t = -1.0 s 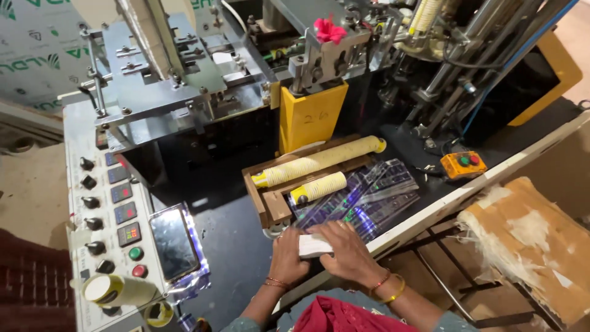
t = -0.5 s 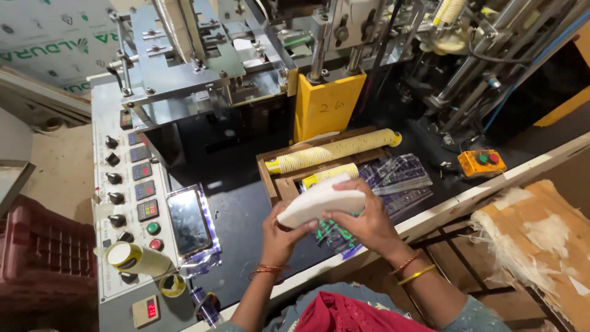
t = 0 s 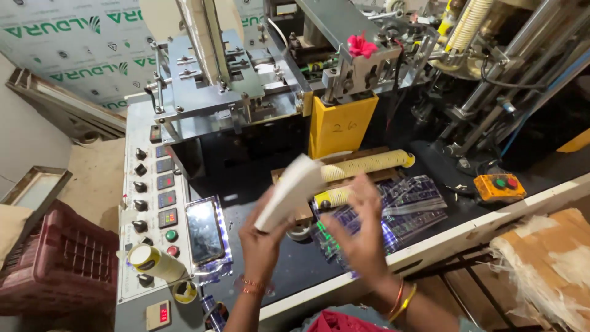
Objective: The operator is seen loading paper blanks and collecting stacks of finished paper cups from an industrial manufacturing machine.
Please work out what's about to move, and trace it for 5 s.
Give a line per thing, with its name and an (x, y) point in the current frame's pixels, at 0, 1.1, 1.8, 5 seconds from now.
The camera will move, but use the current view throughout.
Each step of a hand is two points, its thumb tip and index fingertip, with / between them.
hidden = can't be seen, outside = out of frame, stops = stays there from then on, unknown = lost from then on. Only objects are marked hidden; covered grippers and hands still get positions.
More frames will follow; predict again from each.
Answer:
stack of white paper blanks: (289, 192) (293, 226) (278, 251) hidden
long stack of yellow paper cups: (470, 23) (470, 23) (470, 23) outside
left hand: (293, 217)/(276, 191) (295, 271)/(298, 242) (276, 268)/(270, 247) (167, 58)/(168, 57)
right hand: (320, 223)/(343, 187) (296, 244)/(305, 231) (288, 253)/(275, 235) outside

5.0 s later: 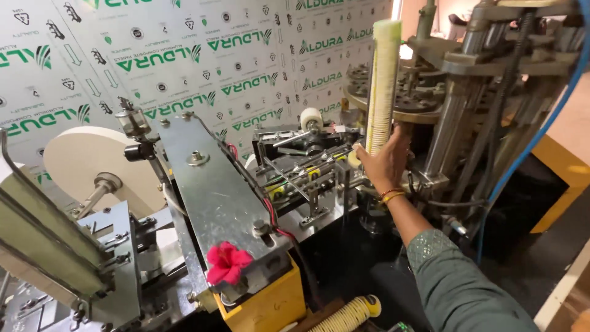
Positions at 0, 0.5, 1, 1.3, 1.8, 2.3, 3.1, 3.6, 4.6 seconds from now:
long stack of yellow paper cups: (382, 88) (406, 25) (430, 191) (443, 285) outside outside stops
right hand: (357, 147)/(397, 123) (390, 35)/(429, 10) (412, 148)/(428, 117) outside outside outside outside outside outside

